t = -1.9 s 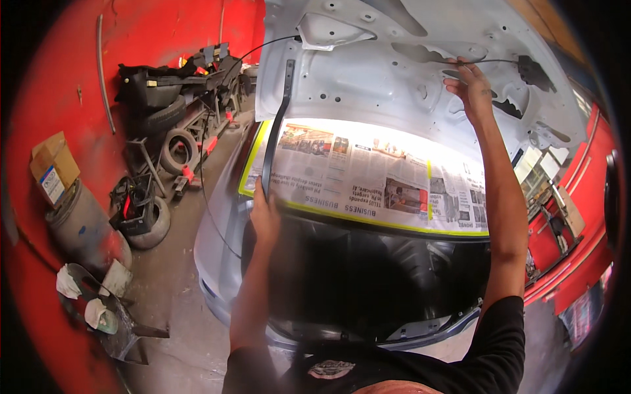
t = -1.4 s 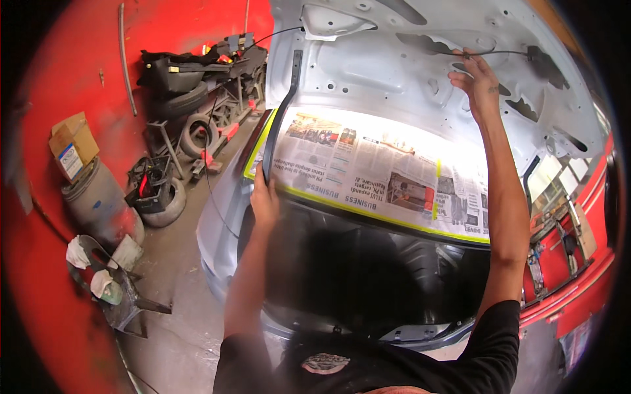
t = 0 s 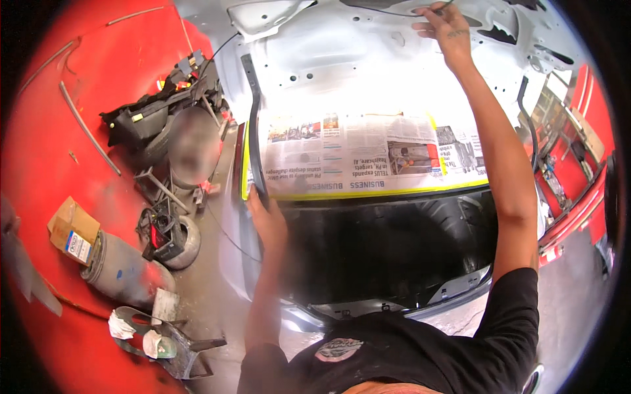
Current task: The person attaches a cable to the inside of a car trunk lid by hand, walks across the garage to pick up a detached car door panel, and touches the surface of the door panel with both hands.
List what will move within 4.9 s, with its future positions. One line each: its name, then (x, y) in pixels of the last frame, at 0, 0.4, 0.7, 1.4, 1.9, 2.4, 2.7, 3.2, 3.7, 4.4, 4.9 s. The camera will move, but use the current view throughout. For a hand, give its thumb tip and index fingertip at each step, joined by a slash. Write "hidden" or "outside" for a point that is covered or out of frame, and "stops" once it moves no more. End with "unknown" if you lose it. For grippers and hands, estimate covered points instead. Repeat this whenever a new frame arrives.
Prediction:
thin black cable with clip: (409, 15) (419, 23) (417, 27) (416, 30) (431, 31) (410, 26) (404, 22) (395, 18) (401, 21) (404, 22) (383, 14)
left hand: (270, 199)/(252, 185) (218, 168)/(207, 156) (228, 137)/(224, 123) (234, 112)/(228, 99) (316, 73)/(322, 57) (349, 10)/(349, 3) (347, 7)/(349, 4) (344, 5)/(345, 2) (351, 7)/(349, 5) outside outside
right hand: (429, 11)/(431, 5) (434, 16)/(433, 8) (449, 22)/(441, 11) (455, 26)/(447, 16) (459, 27)/(453, 18) (456, 27)/(451, 15) (455, 26)/(449, 15) (454, 22)/(443, 12) (454, 22)/(443, 12) (453, 24)/(446, 13) (434, 21)/(432, 10)

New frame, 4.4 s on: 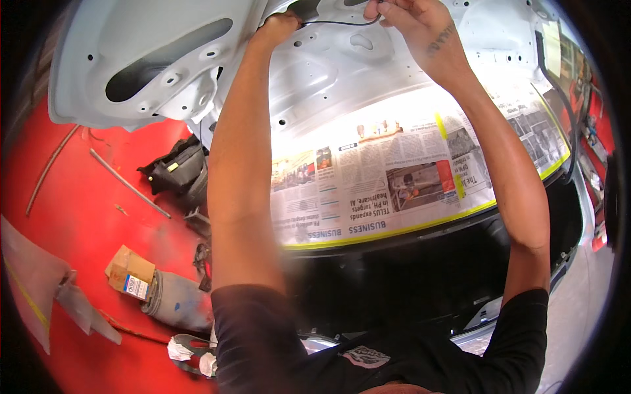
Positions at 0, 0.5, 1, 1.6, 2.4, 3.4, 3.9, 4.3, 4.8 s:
thin black cable with clip: (355, 24) (329, 24) (327, 23) (348, 22) (345, 20) (341, 14) (346, 15) (329, 13) (326, 10)
left hand: (290, 23)/(293, 21) (274, 29)/(278, 24) (279, 33)/(284, 29) (292, 26)/(297, 22) (296, 23)/(300, 23) (292, 25)/(287, 20) (304, 20)/(299, 19) stops
right hand: (383, 5)/outside (361, 12)/outside (369, 14)/outside (375, 13)/(372, 2) (373, 2)/outside outside outside outside outside

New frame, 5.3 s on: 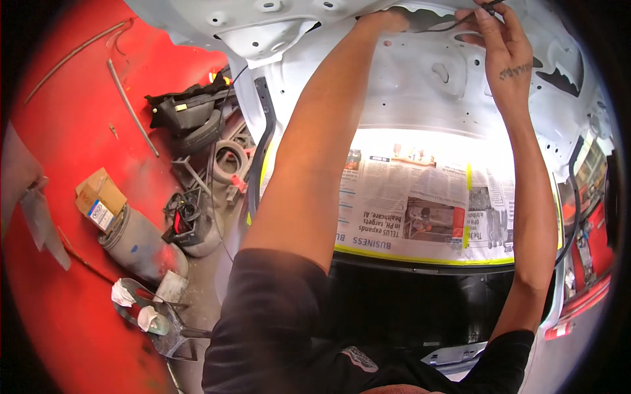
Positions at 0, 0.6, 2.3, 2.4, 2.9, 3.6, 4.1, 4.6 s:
thin black cable with clip: (449, 28) (441, 34) (434, 29) (443, 33) (441, 27) (434, 34) (429, 32) (431, 28)
left hand: (394, 26)/(389, 19) (398, 25)/(393, 17) (389, 28)/(391, 25) (394, 33)/(395, 29) (383, 32)/(381, 23) (393, 30)/(397, 26) stops
right hand: (486, 11)/(476, 1) (481, 28)/(474, 21) (479, 26)/(469, 16) (476, 30)/(467, 19) (484, 23)/(474, 10) (456, 42)/(453, 34) (453, 41)/(450, 34) (463, 29)/(453, 19)

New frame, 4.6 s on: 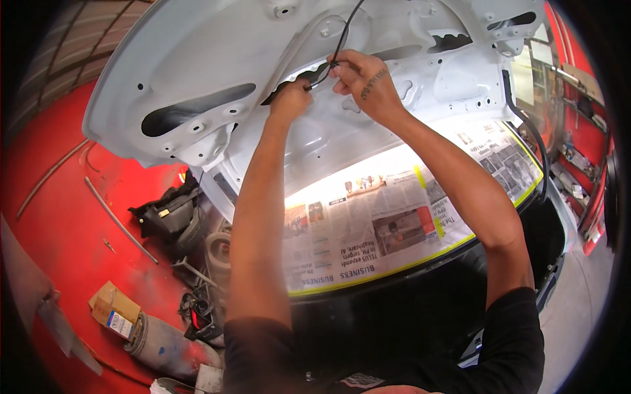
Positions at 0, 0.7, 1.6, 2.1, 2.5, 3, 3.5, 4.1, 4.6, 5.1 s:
thin black cable with clip: (324, 77) (305, 71) (288, 55) (280, 51) (284, 53) (291, 56) (292, 41) (284, 32) stops
left hand: (305, 92)/(308, 85) (313, 108)/(290, 83) (280, 72)/(280, 71) (272, 68)/(273, 66) (280, 70)/(280, 69) (287, 73)/(286, 72) (282, 59)/(285, 60) (276, 46)/(282, 51) stops
right hand: (338, 69)/(330, 64) (317, 60)/(307, 53) (303, 49)/(297, 47) (293, 44)/(291, 46) (298, 43)/(293, 46) (297, 38)/(304, 46) (308, 29)/(301, 33) (300, 19)/(296, 27) (298, 18)/(296, 22) (297, 18)/(294, 22)

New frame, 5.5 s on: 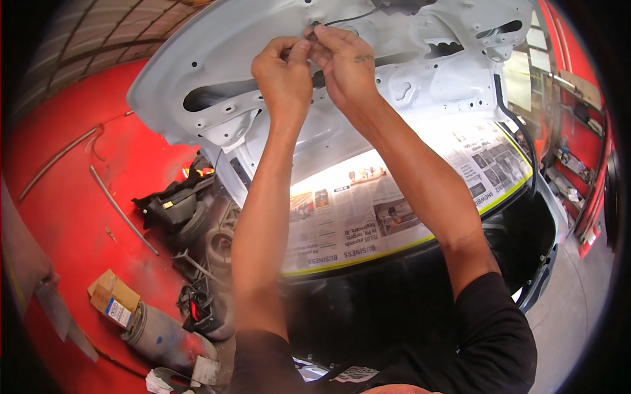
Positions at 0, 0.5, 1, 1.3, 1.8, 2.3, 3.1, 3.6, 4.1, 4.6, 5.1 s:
thin black cable with clip: (309, 34) (310, 44) (312, 58) (312, 60) (314, 61) (313, 62) (315, 60) (315, 59) (314, 61) (317, 63) (320, 63)
left hand: (302, 43)/(304, 46) (306, 55)/(306, 54) (300, 83)/(297, 73) (270, 94)/(269, 87) (270, 93)/(269, 84) (273, 95)/(273, 85) (273, 96)/(274, 86) (273, 97)/(273, 87) (272, 97)/(274, 89) (274, 89)/(273, 86) (312, 74)/(309, 68)
right hand: (320, 28)/(319, 29) (321, 36)/(321, 38) (327, 43)/(323, 44) (329, 44)/(325, 45) (333, 45)/(327, 45) (333, 44)/(325, 46) (333, 46)/(327, 46) (333, 48)/(328, 44) (333, 50)/(326, 46) (333, 49)/(326, 48) (335, 53)/(328, 52)

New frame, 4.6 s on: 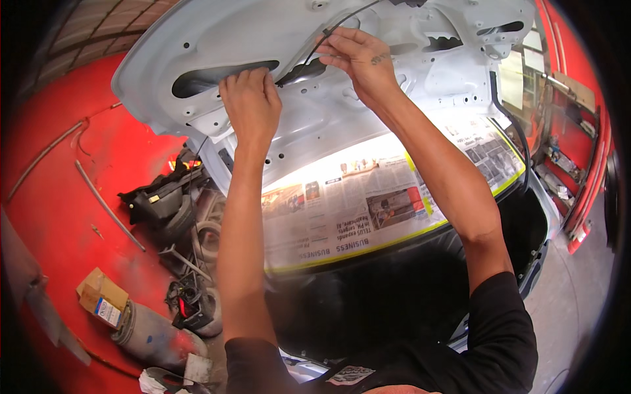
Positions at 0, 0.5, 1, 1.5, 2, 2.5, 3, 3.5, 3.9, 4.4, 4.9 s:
thin black cable with clip: (315, 49) (319, 49) (328, 46) (332, 53) (334, 62) (322, 71) (329, 63) (329, 62) (327, 65) stops
left hand: (269, 76)/(267, 73) (311, 60)/(307, 54) (327, 51)/(325, 44) (334, 61)/(329, 50) (278, 111)/(279, 104) (287, 130)/(286, 122) (329, 69)/(327, 56) (323, 67)/(326, 63) (323, 67)/(324, 64) (328, 70)/(326, 64) (327, 74)/(322, 63)
right hand: (333, 35)/(326, 35) (335, 40)/(327, 39) (339, 47)/(335, 44) (340, 47)/(337, 45) (344, 49)/(335, 48) (334, 63)/(325, 55) stops

